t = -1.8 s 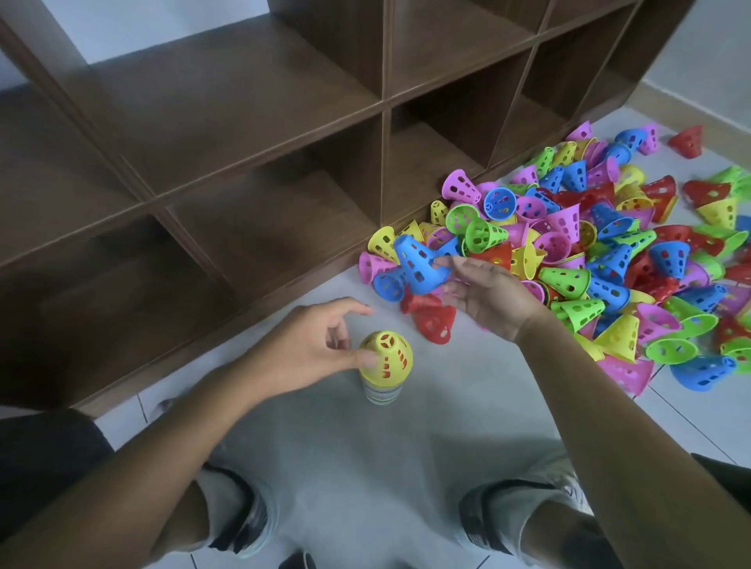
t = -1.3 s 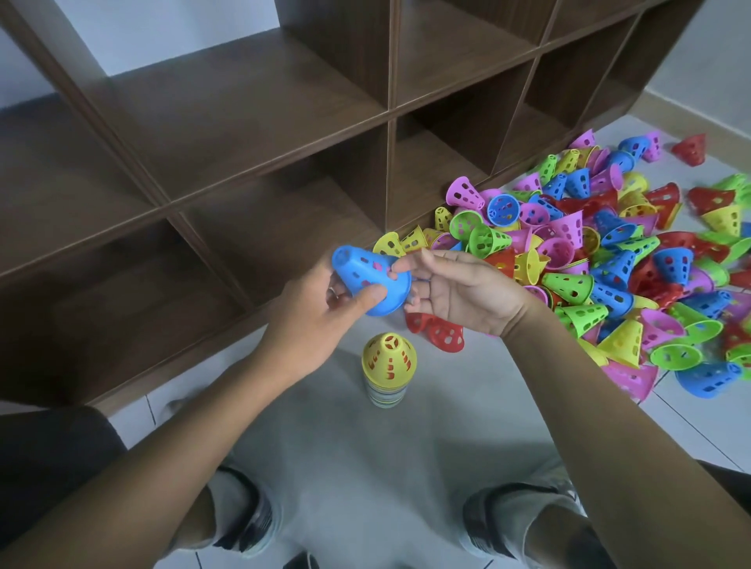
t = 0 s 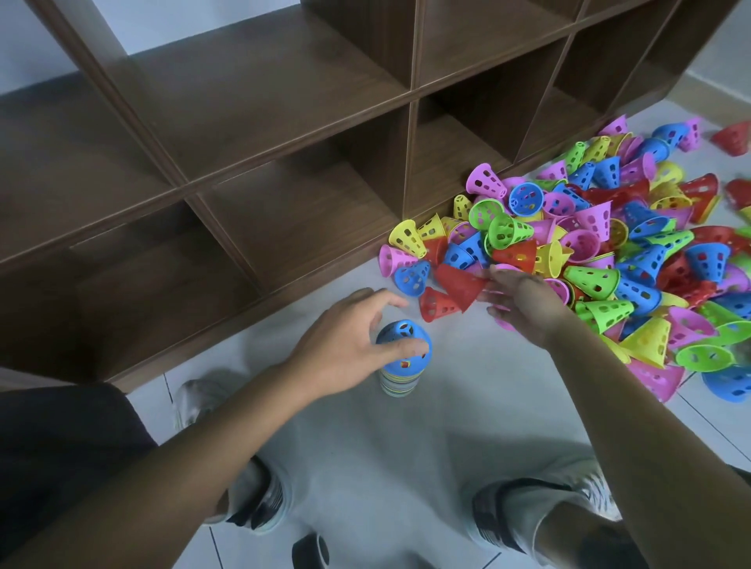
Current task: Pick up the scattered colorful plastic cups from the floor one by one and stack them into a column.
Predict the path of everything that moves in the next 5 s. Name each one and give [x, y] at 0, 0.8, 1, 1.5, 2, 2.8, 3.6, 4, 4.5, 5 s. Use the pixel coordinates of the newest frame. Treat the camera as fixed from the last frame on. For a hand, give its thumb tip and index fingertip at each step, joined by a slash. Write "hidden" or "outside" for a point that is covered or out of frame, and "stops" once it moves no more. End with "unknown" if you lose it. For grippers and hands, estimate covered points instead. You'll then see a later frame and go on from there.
red plastic cup: [460, 285] [397, 284] [388, 301] [402, 343] [401, 347] [401, 347] hidden hidden hidden hidden
red plastic cup: [437, 305] [437, 305] [437, 305] [434, 300] [423, 281] [391, 264] [407, 341] [403, 346] stops
pink plastic cup: [505, 273] [505, 273] [505, 273] [505, 273] [505, 273] [505, 273] [505, 273] [498, 279] [415, 264] [369, 261]
left hand: [422, 344]/[409, 307] [400, 276]/[372, 281] [403, 293]/[373, 296] [421, 356]/[404, 323] [409, 302]/[392, 278] [383, 281]/[377, 253] [419, 354]/[406, 326] [410, 317]/[398, 306] [399, 270]/[395, 242] [366, 238]/[361, 236]
right hand: [491, 270]/[474, 277] [443, 236]/[423, 254] [447, 277]/[437, 278] [425, 325]/[436, 298] [445, 270]/[444, 274] [466, 248]/[460, 249] [478, 299]/[486, 291] [500, 289]/[495, 299] [461, 236]/[432, 274] [418, 242]/[390, 280]

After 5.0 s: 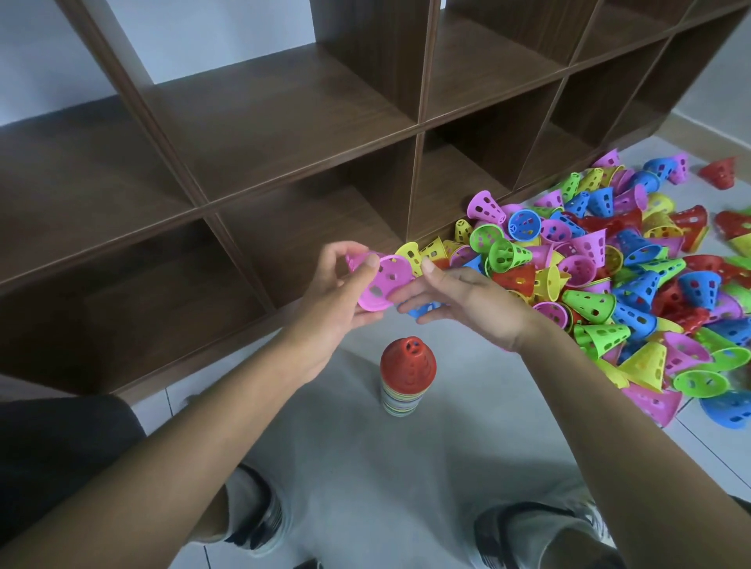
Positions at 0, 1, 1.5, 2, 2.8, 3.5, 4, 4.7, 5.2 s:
pink plastic cup: [381, 280] [405, 347] [400, 324] [402, 354] [414, 370] hidden hidden hidden hidden
blue plastic cup: [422, 309] [422, 309] [416, 288] [390, 255] [428, 326] [417, 350] [411, 355] stops
pink plastic cup: [510, 333] [510, 333] [510, 333] [510, 333] [510, 333] [510, 333] [505, 330] [446, 269] [463, 295]
left hand: [377, 259]/[371, 257] [405, 372]/[403, 323] [400, 348]/[399, 306] [399, 367]/[390, 331] [422, 336]/[415, 311] [426, 365]/[421, 330] [420, 314]/[419, 301] [448, 295]/[434, 255] [447, 301]/[429, 287]
right hand: [426, 263]/[397, 299] [439, 282]/[428, 295] [453, 282]/[435, 294] [469, 225]/[426, 254] [522, 293]/[508, 297] [518, 336]/[528, 321] [507, 323]/[516, 316] [448, 274]/[451, 262] [516, 320]/[521, 310]

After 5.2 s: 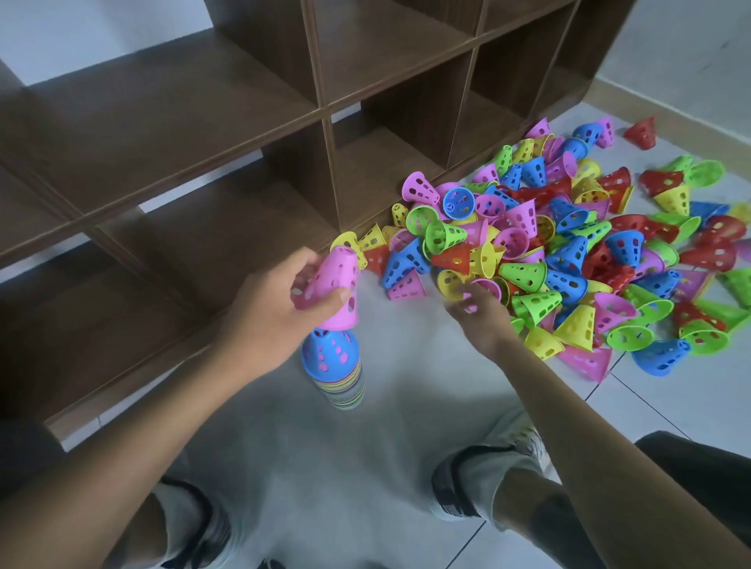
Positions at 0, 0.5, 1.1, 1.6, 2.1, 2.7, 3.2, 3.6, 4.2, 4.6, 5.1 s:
pink plastic cup: [332, 289] [328, 339] [323, 356] [323, 356] [323, 356] hidden hidden hidden hidden hidden hidden
green plastic cup: [515, 325] [499, 322] [421, 277] [328, 275] [319, 320] [326, 348] [325, 354] [325, 354] [325, 354] [325, 354] hidden
nested red and pink cups: [485, 291] [485, 291] [485, 291] [485, 291] [485, 291] [485, 291] [466, 305] [418, 266] [312, 246] [313, 297] [323, 350]
left hand: [345, 293]/[332, 280] [332, 348]/[323, 321] [349, 316]/[344, 293] [331, 257]/[321, 238] [333, 307]/[320, 295] [339, 346]/[332, 321] [326, 306]/[327, 295] [344, 285]/[340, 274] [339, 281]/[301, 245] [335, 338]/[313, 288] [335, 384]/[319, 323]
right hand: [446, 301]/[453, 289] [477, 332]/[495, 326] [456, 264]/[445, 278] [389, 248]/[368, 278] [458, 302]/[467, 289] [460, 297]/[473, 286] [473, 298]/[473, 291] [460, 258]/[443, 259] [398, 228]/[358, 248] [446, 284]/[442, 292] [550, 362]/[558, 344]

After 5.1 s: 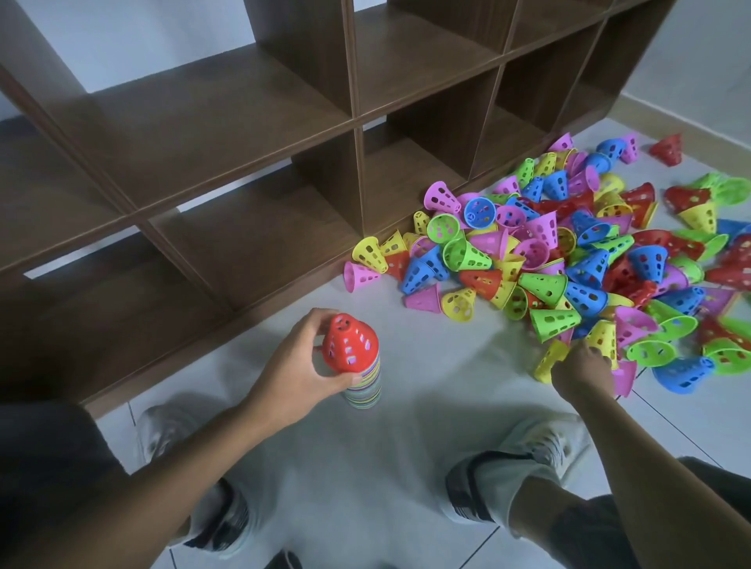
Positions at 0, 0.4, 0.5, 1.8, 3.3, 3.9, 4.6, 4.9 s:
nested red and pink cups: [350, 344] [341, 318] [333, 310] [334, 325] hidden hidden hidden hidden
yellow plastic cup: [602, 341] [600, 368] [601, 370] [313, 275] [344, 318] [344, 318] hidden hidden
pink plastic cup: [424, 299] [424, 299] [424, 299] hidden [368, 244] [338, 254] [348, 305] [355, 307]
yellow plastic cup: [458, 305] [458, 305] [458, 305] [458, 305] [458, 305] [458, 305] [454, 298] [429, 276]
column of stacked colorful cups: [361, 380] [356, 364] [351, 356] stops
left hand: [357, 379]/[345, 319] [353, 350]/[338, 302] [345, 340]/[328, 296] [336, 288]/[317, 255] [348, 262]/[321, 226] [345, 278]/[331, 267] [350, 323]/[338, 301] [354, 293]/[343, 275]
right hand: [568, 372]/[577, 355] [558, 369]/[557, 377] [553, 367]/[551, 376] [348, 269]/[344, 269] [395, 240]/[392, 243] [436, 251]/[430, 255] [453, 301]/[454, 292] [450, 268]/[439, 271]

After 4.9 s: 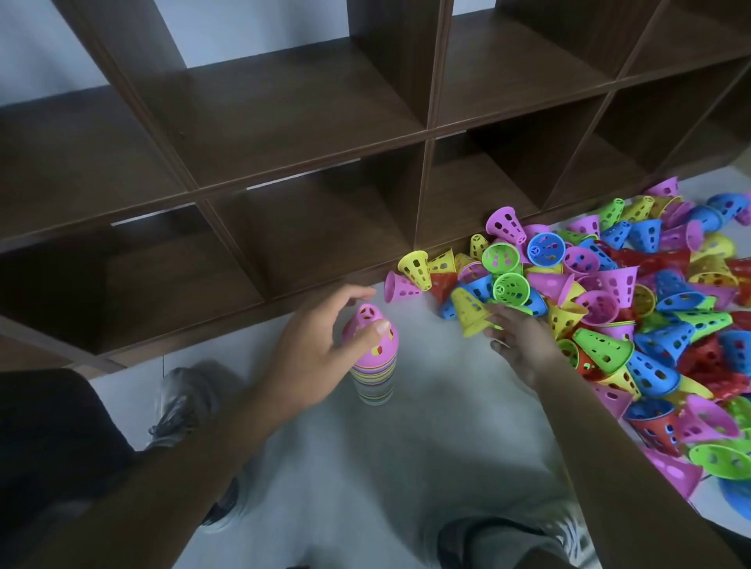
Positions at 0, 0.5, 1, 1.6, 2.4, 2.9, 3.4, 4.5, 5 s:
yellow plastic cup: [472, 312] [397, 279] [372, 304] [368, 336] [372, 339] [372, 339] [372, 339] hidden hidden
green plastic cup: [518, 298] [518, 298] [518, 298] [469, 369] [437, 292] [424, 308] [377, 340] [414, 438] [414, 438]
yellow plastic cup: [604, 478] [604, 478] [604, 478] [604, 478] [604, 478] [604, 478] [604, 478] [546, 379] [476, 383]
left hand: [383, 320]/[377, 296] [399, 283]/[394, 268] [379, 310]/[351, 307] [378, 346]/[363, 331] [393, 331]/[383, 261] [410, 341]/[392, 276] [372, 360]/[349, 312] [420, 362]/[403, 296] [422, 330]/[413, 293]
right hand: [497, 307]/[485, 306] [457, 240]/[420, 260] [475, 317]/[466, 315] [471, 388]/[471, 352] [426, 313]/[431, 281] [429, 310]/[422, 273] [559, 406]/[583, 409] [545, 337]/[543, 339] [466, 299]/[448, 294]

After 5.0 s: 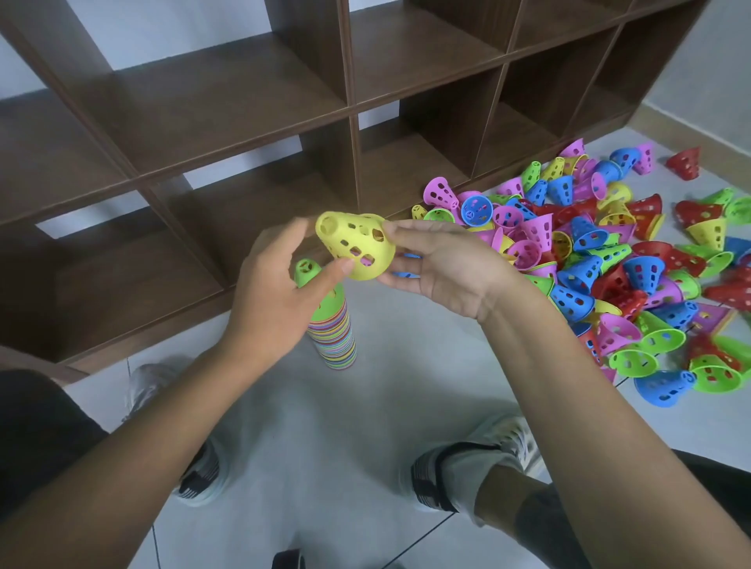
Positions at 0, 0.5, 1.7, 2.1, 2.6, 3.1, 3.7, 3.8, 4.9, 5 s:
yellow plastic cup: [356, 243] [308, 268] [316, 285] [316, 285] [316, 285] hidden hidden hidden hidden hidden
green plastic cup: [513, 342] [513, 342] [423, 265] [349, 239] [307, 268] [318, 291] [318, 290] [318, 290] hidden hidden
pink plastic cup: [543, 329] [543, 329] [543, 329] [543, 329] [543, 329] [532, 330] [448, 268] [418, 250] [316, 287] [317, 287]
left hand: [348, 257]/[337, 230] [313, 274]/[293, 258] [341, 279]/[323, 245] [340, 269]/[330, 227] [314, 261]/[294, 251] [317, 285]/[301, 276] [333, 271]/[315, 244] [330, 263]/[317, 238] [317, 294]/[305, 280] [320, 291]/[307, 278]
right hand: [384, 231]/[372, 233] [480, 294]/[482, 291] [449, 264]/[450, 270] [385, 241]/[376, 253] [478, 292]/[482, 289] [519, 339]/[532, 339] [478, 268]/[467, 261] [455, 245]/[441, 242] [507, 311]/[502, 309] [533, 333]/[536, 324]

